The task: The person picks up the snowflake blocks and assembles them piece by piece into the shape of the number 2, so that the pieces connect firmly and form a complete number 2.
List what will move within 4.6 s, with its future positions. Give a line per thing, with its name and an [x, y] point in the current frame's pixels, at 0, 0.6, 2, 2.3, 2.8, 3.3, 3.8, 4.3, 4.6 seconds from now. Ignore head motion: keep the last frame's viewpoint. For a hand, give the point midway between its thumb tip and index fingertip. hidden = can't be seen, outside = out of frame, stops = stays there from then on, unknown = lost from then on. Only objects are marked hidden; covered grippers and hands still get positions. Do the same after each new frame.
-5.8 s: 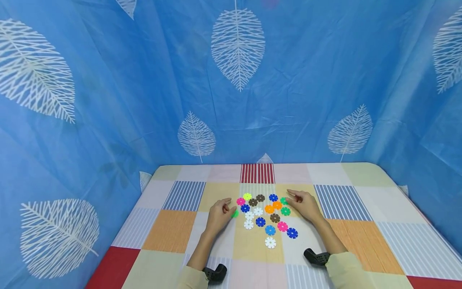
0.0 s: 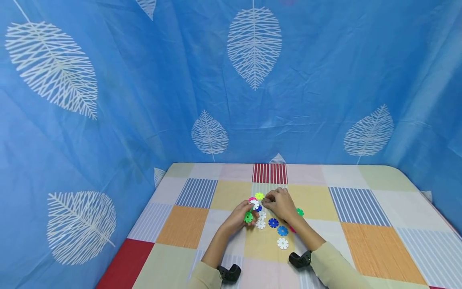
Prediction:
light green snowflake block: [248, 218] [249, 216] [242, 219] [242, 218] [242, 218] [243, 219] [242, 220] [241, 220] [238, 221]
white snowflake block: [255, 205] [257, 206] [248, 208] [247, 208] [248, 208] [249, 208] [248, 209] [247, 209] [241, 208]
brown snowflake block: [266, 201] [264, 205] [251, 205] [252, 204] [254, 205] [255, 205] [253, 206] [252, 206] [247, 204]
dark blue snowflake block: [258, 209] [258, 209] [256, 208] [262, 203] [262, 203] [262, 204] [259, 206] [258, 203] [253, 200]
left hand: [256, 208] [258, 207] [250, 205] [251, 204] [252, 205] [253, 206] [252, 206] [251, 205] [247, 201]
right hand: [267, 202] [269, 206] [259, 209] [266, 203] [266, 202] [264, 203] [263, 206] [262, 203] [258, 198]

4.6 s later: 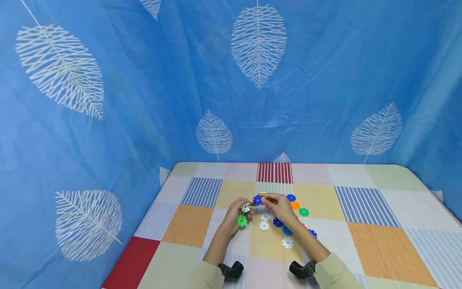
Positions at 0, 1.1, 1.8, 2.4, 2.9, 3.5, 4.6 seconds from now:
light green snowflake block: [242, 221] [241, 227] [242, 229] [241, 230] [244, 233] stops
white snowflake block: [245, 208] [242, 213] [244, 214] stops
brown snowflake block: [278, 195] [278, 195] [278, 195] [278, 195] [278, 195] [277, 196] [266, 204]
right hand: [262, 198] [265, 200] [264, 206] [263, 208] [265, 203] [280, 197] [266, 204]

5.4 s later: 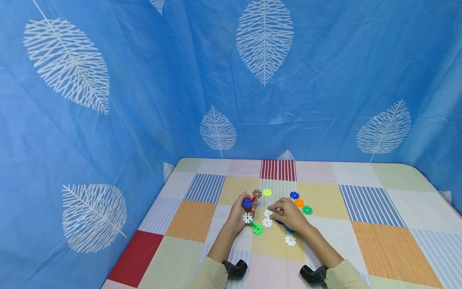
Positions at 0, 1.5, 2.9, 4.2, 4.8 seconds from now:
light green snowflake block: [258, 230] [258, 237] [259, 243] stops
green snowflake block: [253, 225] [253, 233] [253, 238] stops
white snowflake block: [248, 218] [248, 225] [247, 231] stops
brown snowflake block: [248, 211] hidden [246, 224] stops
dark blue snowflake block: [248, 204] [251, 210] [248, 216] stops
pink snowflake block: [253, 199] [255, 206] [251, 210] stops
brown snowflake block: [257, 193] [258, 200] [256, 206] stops
white snowflake block: [268, 213] [264, 201] [262, 204] stops
dark blue snowflake block: [279, 219] [279, 219] [272, 206] [270, 206] [269, 204]
left hand: [251, 196] [259, 202] stops
right hand: [270, 213] [269, 204] [276, 206] [273, 208] [274, 203]

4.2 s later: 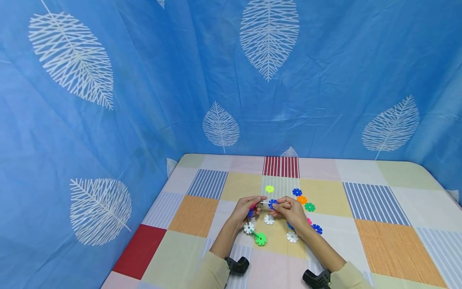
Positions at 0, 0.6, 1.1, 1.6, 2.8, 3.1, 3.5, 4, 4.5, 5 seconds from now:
light green snowflake block: [261, 239] [260, 241] [266, 239] [274, 241] stops
green snowflake block: [256, 234] [254, 236] [260, 235] [266, 240] stops
white snowflake block: [249, 228] [249, 228] [253, 230] [258, 237] stops
brown snowflake block: [249, 221] [249, 221] [249, 223] [253, 231] [255, 237] stops
dark blue snowflake block: [250, 214] [250, 213] [248, 216] [249, 224] [250, 229] stops
pink snowflake block: [253, 207] [253, 207] [250, 208] [251, 216] [250, 220] stops
dark blue snowflake block: [273, 204] [272, 202] [265, 197] [263, 200] [262, 204] stops
white snowflake block: [269, 219] [269, 219] [269, 219] [277, 210] [268, 202] stops
neon yellow snowflake block: [269, 189] [269, 189] [269, 189] [269, 189] [269, 189] [269, 189] [278, 192] [276, 202] stops
right hand: [276, 205] [277, 201] [277, 215] [279, 212] [274, 193] [272, 186] [280, 191] [279, 202] [277, 204] [284, 199]

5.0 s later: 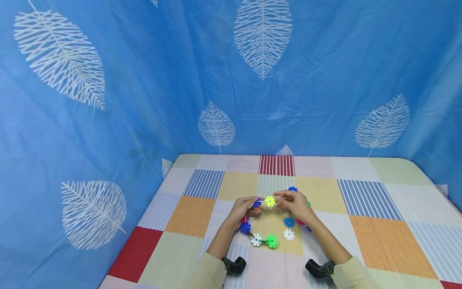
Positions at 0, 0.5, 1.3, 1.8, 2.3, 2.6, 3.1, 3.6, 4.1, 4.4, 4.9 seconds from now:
green snowflake block: [304, 205] [302, 206] [282, 200] [277, 203] [278, 200] stops
right hand: [279, 198] [310, 208] [284, 203] [280, 206] [292, 198] [292, 200] [288, 197] [286, 199] [302, 195] [302, 198] [297, 198]

